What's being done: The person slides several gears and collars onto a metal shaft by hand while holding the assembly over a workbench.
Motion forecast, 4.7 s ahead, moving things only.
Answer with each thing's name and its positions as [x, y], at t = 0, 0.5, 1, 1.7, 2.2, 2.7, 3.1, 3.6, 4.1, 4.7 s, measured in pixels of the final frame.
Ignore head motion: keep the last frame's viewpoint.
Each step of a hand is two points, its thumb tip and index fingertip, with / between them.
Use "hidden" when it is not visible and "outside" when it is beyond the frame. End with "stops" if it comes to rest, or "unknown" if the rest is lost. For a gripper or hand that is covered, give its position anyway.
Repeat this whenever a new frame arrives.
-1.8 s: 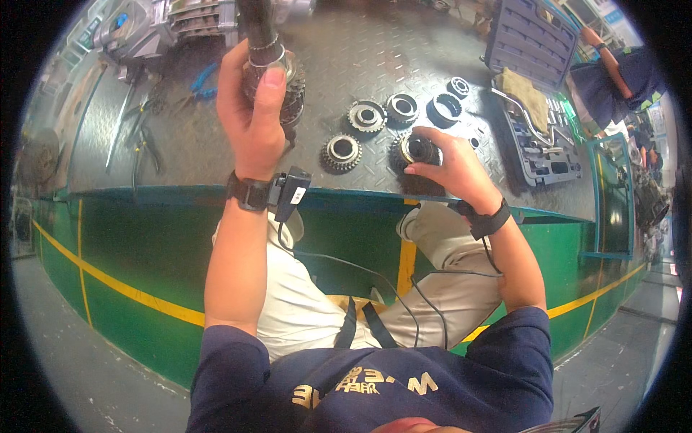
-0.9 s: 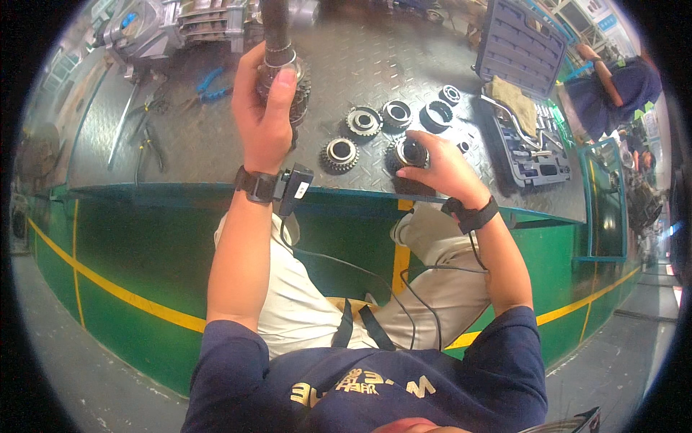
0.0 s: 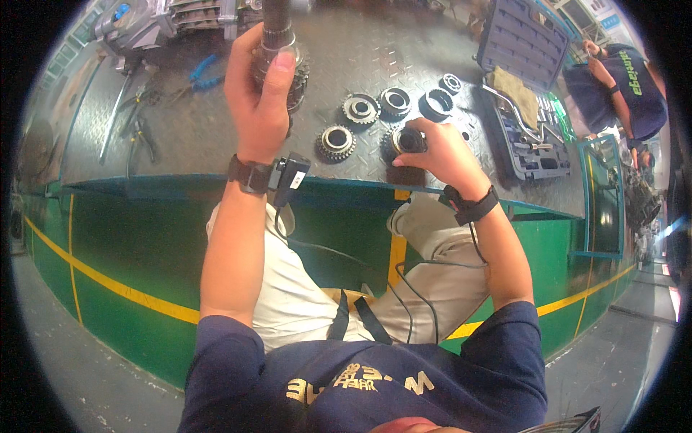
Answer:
long splined metal shaft: [279, 39] [279, 41] [293, 30] outside outside [314, 13] [313, 15] [274, 28] stops
large dark helical gear: [404, 144] [404, 145] [399, 148] [350, 87] [259, 1] [286, 50] [285, 51] [272, 57] stops
brass synchronizer ring: [409, 140] [408, 141] [402, 144] [355, 80] outside [293, 36] [292, 39] [274, 43] stops
left hand: [287, 57]/[275, 30] [287, 61]/[277, 31] [295, 58]/[281, 33] [300, 62]/[289, 42] [322, 67]/[272, 26] [326, 68]/[273, 20] [330, 74]/[265, 19] [332, 79]/[239, 25] [327, 79]/[246, 23] [330, 80]/[248, 25]

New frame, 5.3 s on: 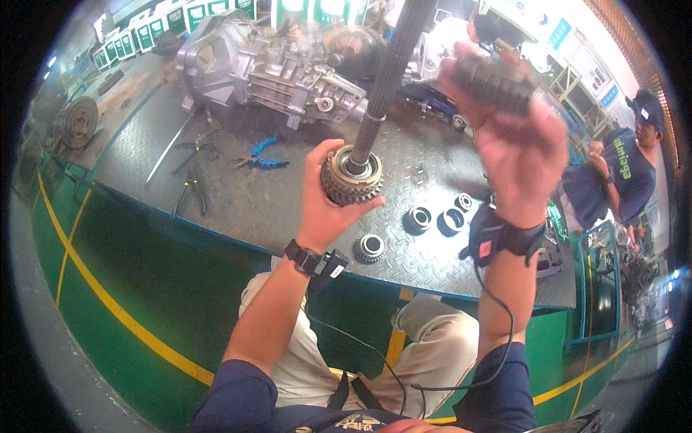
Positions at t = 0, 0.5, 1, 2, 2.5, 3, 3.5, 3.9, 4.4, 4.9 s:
long splined metal shaft: [362, 149] [361, 142] [381, 126] [364, 141] [320, 134] [316, 137] [331, 143] [337, 151] [336, 151] [351, 146]
large dark helical gear: [353, 176] [351, 170] [351, 176] [348, 179] [326, 172] [326, 174] [333, 181] [336, 186] [334, 184] [347, 179]
notched synchronizer hub: [493, 84] [368, 62] [356, 152] [357, 161] [322, 153] [319, 156] [333, 162] [338, 167] [336, 167] [349, 164]
internally toothed sleeve collar: [451, 222] [451, 222] [451, 222] [451, 222] [451, 222] [453, 220] [457, 209] [466, 180] [463, 182] [484, 189]
left hand: [382, 206]/[338, 145] [386, 201]/[337, 138] [388, 196]/[342, 140] [374, 201]/[335, 135] [284, 168]/[326, 143] [274, 158]/[329, 146] [278, 158]/[324, 143] [293, 161]/[329, 145] [295, 166]/[331, 148] [301, 164]/[336, 145]
right hand: [545, 97]/[491, 42] [382, 85]/[385, 33] [364, 175]/[364, 113] [396, 164]/[386, 131] [463, 183]/[450, 182] [451, 214]/[460, 201] [452, 207]/[457, 198] [501, 159]/[434, 160] [475, 216]/[456, 131] [513, 156]/[448, 159]

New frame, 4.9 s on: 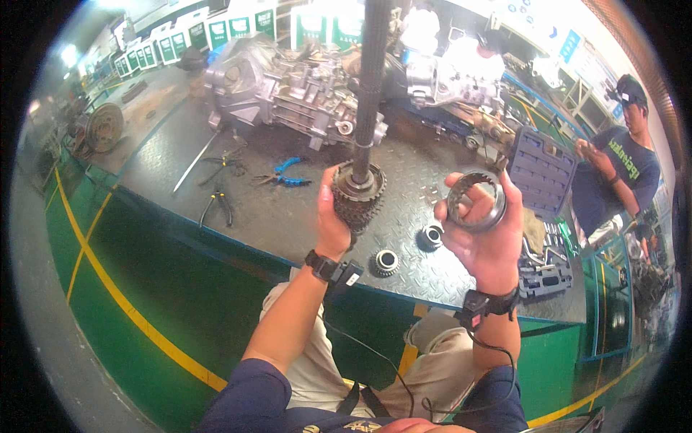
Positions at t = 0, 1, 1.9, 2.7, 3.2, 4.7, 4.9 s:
long splined metal shaft: [361, 165] [392, 151] [377, 172] [329, 159] [323, 157] [367, 174] [361, 173]
large dark helical gear: [358, 195] [386, 188] [375, 199] [316, 187] [317, 185] [364, 194] [358, 191]
notched synchronizer hub: [359, 181] [386, 171] [374, 182] [329, 172] [324, 170] hidden [447, 177]
internally toothed sleeve collar: [476, 201] [375, 171] hidden [461, 242] [442, 251] stops
left hand: [316, 181]/[347, 164] [332, 182]/[358, 165] [332, 183]/[361, 164] [293, 181]/[317, 160] [292, 178]/[322, 159] [325, 183]/[350, 166] [320, 181]/[348, 163]
right hand: [506, 170]/[446, 176] [366, 201]/[377, 138] [507, 94]/[522, 51] [450, 252]/[466, 227] [437, 264]/[448, 235] unknown

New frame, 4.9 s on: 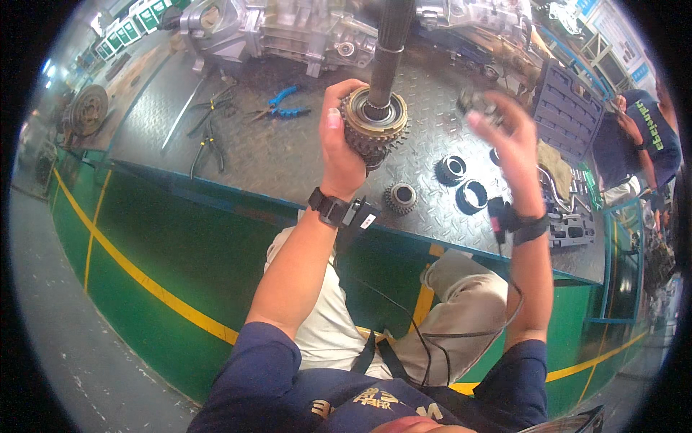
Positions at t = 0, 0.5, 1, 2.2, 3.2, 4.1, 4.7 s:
long splined metal shaft: [379, 95] [388, 95] [391, 82] [377, 101] [378, 108] [369, 94] [405, 102]
large dark helical gear: [374, 122] [378, 120] [375, 125] hidden [413, 163] stops
brass synchronizer ring: [376, 110] [385, 108] [390, 82] hidden [452, 165] [453, 170] [434, 142]
notched synchronizer hub: [479, 108] [469, 150] hidden [467, 151] stops
small steel gear: [451, 170] [451, 170] [451, 170] [451, 170] [451, 168] [451, 173] [429, 148]
left hand: [327, 106]/[362, 86] [336, 106]/[368, 85] [319, 115]/[355, 74] [376, 109]/[381, 97] [371, 119]/[380, 102] [359, 111]/[371, 101] [418, 133]/[396, 104]
right hand: [470, 115]/[484, 93] [456, 152]/[477, 143] [373, 117]/[379, 80] outside [445, 180]/[457, 151] [443, 189]/[454, 161] unknown

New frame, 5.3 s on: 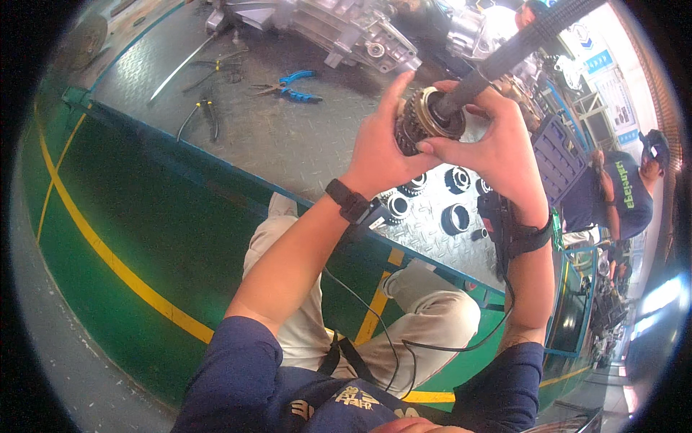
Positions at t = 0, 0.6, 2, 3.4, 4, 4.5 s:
long splined metal shaft: [449, 105] [425, 113] [431, 108] [436, 110] [418, 108] [419, 111]
brass synchronizer ring: [438, 113] [417, 123] [421, 120] [424, 122] [414, 118] [415, 122]
internally toothed sleeve collar: [455, 219] [455, 219] hidden hidden [443, 202] hidden
small steel gear: [426, 120] [440, 142] [433, 126] [438, 133] [454, 142] [461, 147]
left hand: [442, 157]/[408, 71] [441, 167]/[403, 75] [436, 154]/[412, 94] [442, 158]/[421, 100] [432, 151]/[410, 94] [432, 157]/[408, 96]
right hand: [433, 143]/[444, 95] [507, 152]/[493, 167] [558, 8]/outside [580, 112]/[599, 69] [438, 214]/[448, 186] [408, 195]/[423, 170]

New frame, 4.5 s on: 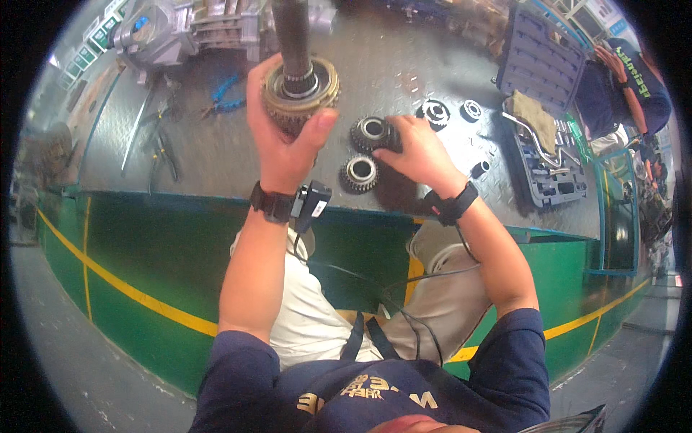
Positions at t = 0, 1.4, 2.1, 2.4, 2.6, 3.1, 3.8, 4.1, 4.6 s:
long splined metal shaft: [298, 71] [278, 70] [289, 72] [276, 70] [269, 66] [277, 72] [274, 67] stops
large dark helical gear: [372, 134] [426, 109] [471, 106] [500, 121] [505, 131] [500, 135] [483, 139] stops
brass synchronizer ring: [301, 86] [283, 86] [291, 87] [284, 85] [278, 81] [287, 88] [283, 82] stops
notched synchronizer hub: [434, 114] [434, 114] [434, 114] [434, 114] [434, 114] [434, 114] [433, 113] [439, 129] [430, 143]
small steel gear: [299, 99] [285, 98] [291, 99] [287, 96] [283, 93] [292, 98] [287, 94] stops
left hand: [333, 114]/[288, 62] [313, 108]/[277, 65] [326, 110]/[283, 62] [311, 108]/[274, 67] [303, 104]/[273, 66] [309, 111]/[281, 64] [306, 103]/[277, 64] stops
right hand: [381, 153]/[389, 120] [450, 108]/[416, 95] [497, 101]/[455, 95] [522, 115]/[487, 113] [522, 126]/[500, 128] [487, 137]/[498, 127] [424, 120]/[444, 110] [428, 135]/[441, 110] [420, 161]/[433, 130]

